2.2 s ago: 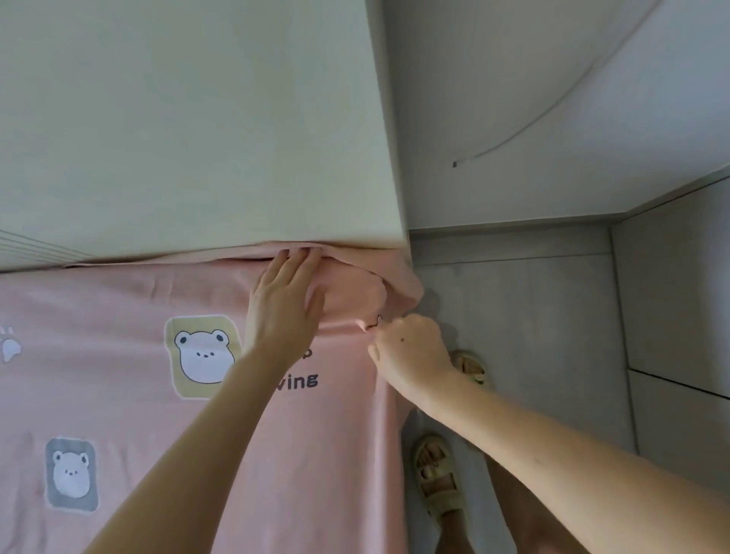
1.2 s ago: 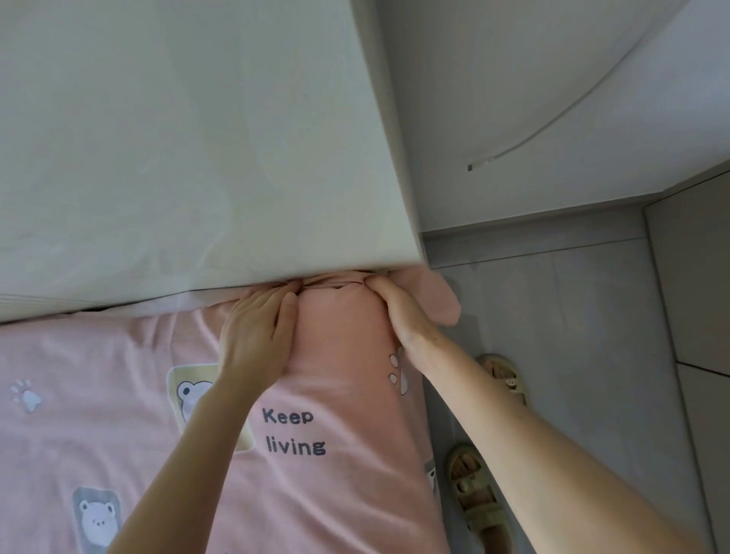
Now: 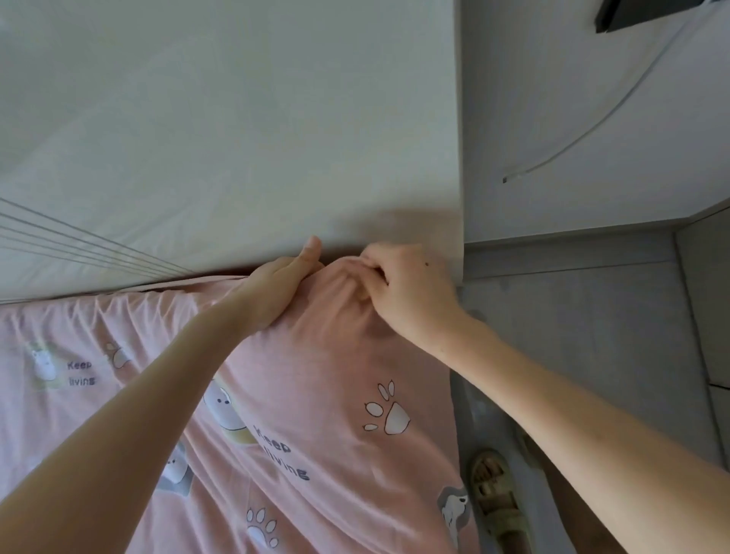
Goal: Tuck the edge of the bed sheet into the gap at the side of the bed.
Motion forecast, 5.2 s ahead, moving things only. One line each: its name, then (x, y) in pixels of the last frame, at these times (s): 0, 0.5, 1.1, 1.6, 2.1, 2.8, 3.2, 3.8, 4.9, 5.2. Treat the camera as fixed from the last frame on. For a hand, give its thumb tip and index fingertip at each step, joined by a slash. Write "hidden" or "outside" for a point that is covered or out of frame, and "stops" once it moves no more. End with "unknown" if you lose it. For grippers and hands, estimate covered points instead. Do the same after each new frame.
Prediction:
pink bear-print bed sheet: (251, 417) (268, 415) (259, 413) (270, 411) (261, 427) (310, 398) (306, 407) (342, 422) (357, 424) (351, 460)
left hand: (327, 234)/(344, 287) (339, 232)/(341, 252) (354, 255)/(374, 273) (375, 251)/(383, 298) (369, 242)/(350, 316) (357, 300)/(352, 286) (368, 289)/(369, 268) (459, 331)/(461, 314) (497, 353)/(472, 343) (483, 424)/(459, 410)
right hand: (344, 259)/(364, 281) (358, 295)/(361, 300) (369, 305)/(365, 304) (451, 330)/(431, 327) (390, 272)/(331, 318) (451, 257)/(409, 281) (411, 265)/(406, 265) (460, 402)/(447, 385) (468, 396)/(421, 408) (514, 480)/(485, 471)

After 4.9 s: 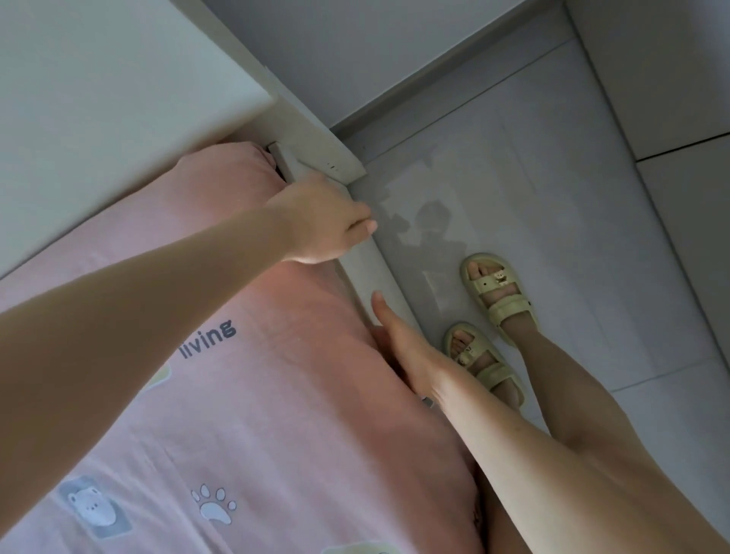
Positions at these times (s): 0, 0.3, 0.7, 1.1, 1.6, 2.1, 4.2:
pink bear-print bed sheet: (240, 383) (255, 425) (266, 441) (264, 369) (278, 446) (338, 526) outside
left hand: (377, 218)/(352, 222) (398, 310)/(374, 306) (397, 320)/(373, 305) (422, 376)/(397, 368) (455, 439)/(430, 421) (497, 477)/(442, 463) outside
right hand: (369, 287)/(331, 325) (454, 352)/(423, 357) (400, 391)/(374, 376) (428, 430)/(403, 442) (489, 474)/(466, 494) (470, 518)/(450, 528) outside

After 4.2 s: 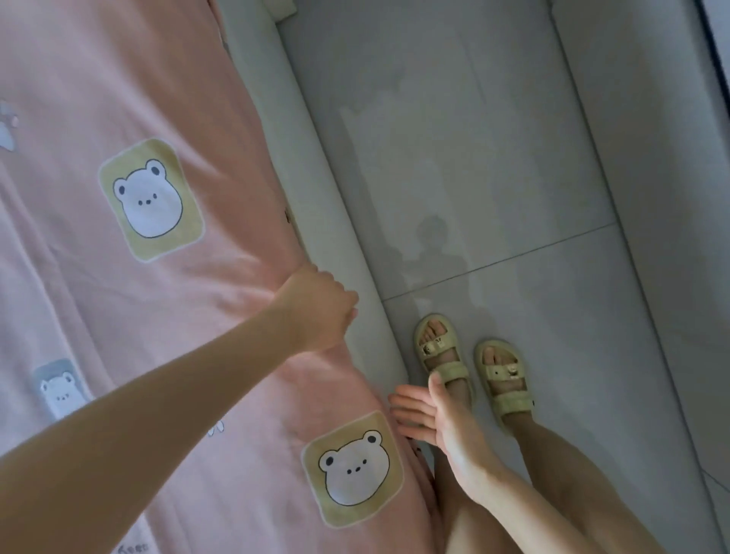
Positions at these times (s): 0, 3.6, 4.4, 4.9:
pink bear-print bed sheet: (177, 297) outside outside outside
left hand: (356, 300)/(341, 297) outside outside outside
right hand: (430, 377)/(391, 388) outside outside outside

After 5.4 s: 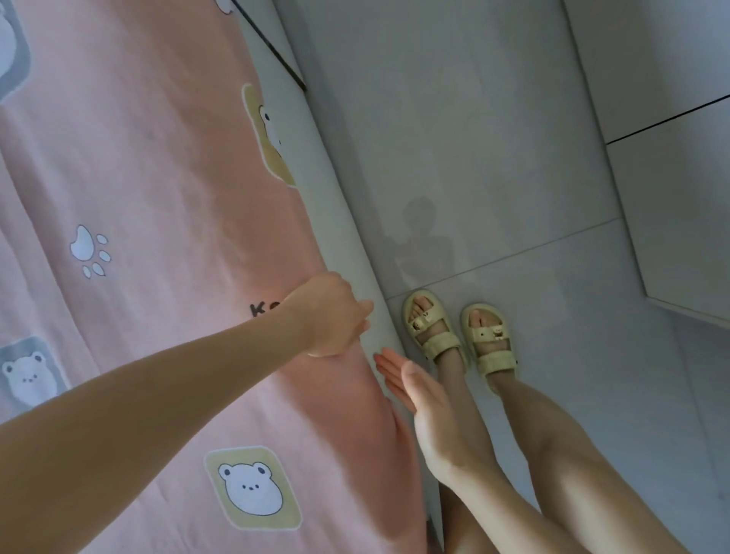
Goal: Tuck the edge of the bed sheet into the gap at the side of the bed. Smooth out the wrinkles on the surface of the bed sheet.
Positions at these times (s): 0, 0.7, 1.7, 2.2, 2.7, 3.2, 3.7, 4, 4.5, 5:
pink bear-print bed sheet: (182, 291) (245, 401) (266, 411) (271, 529) (290, 551) outside outside outside (61, 250) (61, 250)
left hand: (372, 317)/(358, 303) (389, 308)/(387, 297) (437, 415)/(417, 398) (447, 508)/(427, 488) (468, 510)/(432, 490) outside outside outside outside outside
right hand: (401, 365)/(378, 355) (436, 388)/(392, 410) (439, 505)/(428, 508) outside outside outside outside outside outside unknown

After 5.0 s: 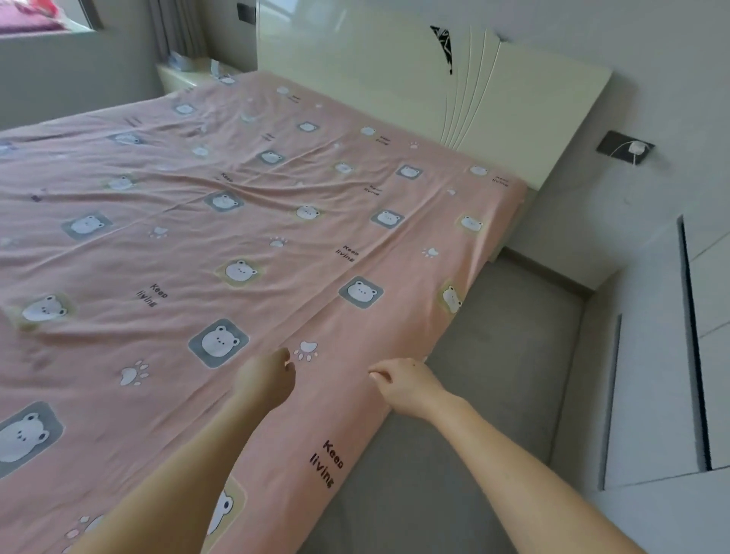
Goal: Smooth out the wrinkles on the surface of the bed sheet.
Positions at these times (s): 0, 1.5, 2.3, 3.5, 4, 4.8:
pink bear-print bed sheet: (245, 257) (423, 215) (429, 212) (403, 195) (338, 217) (323, 266)
left hand: (286, 357)/(284, 354) (462, 223)/(446, 219) (479, 210)/(474, 210) (403, 202)/(390, 201) (357, 214)/(343, 214) (327, 348)/(309, 360)
right hand: (376, 373)/(378, 378) (489, 231)/(487, 227) (515, 217)/(516, 222) (433, 185)/(425, 183) (369, 182)/(364, 174) (360, 305)/(341, 306)

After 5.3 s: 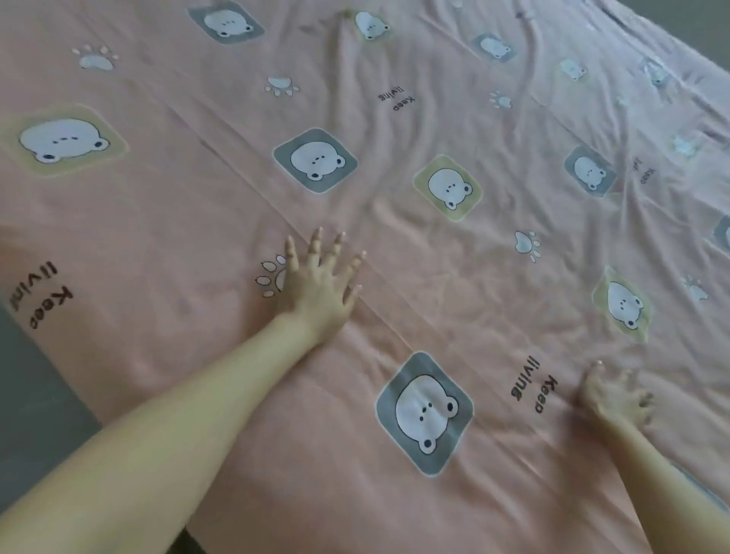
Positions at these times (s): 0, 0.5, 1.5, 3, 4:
pink bear-print bed sheet: (399, 263) (291, 184) (180, 102) (504, 246) (504, 246)
left hand: (356, 280)/(359, 244) (79, 180)/(71, 156) outside outside outside
right hand: (590, 357)/(627, 369) (167, 201)/(188, 174) (84, 93)/(110, 72) outside outside

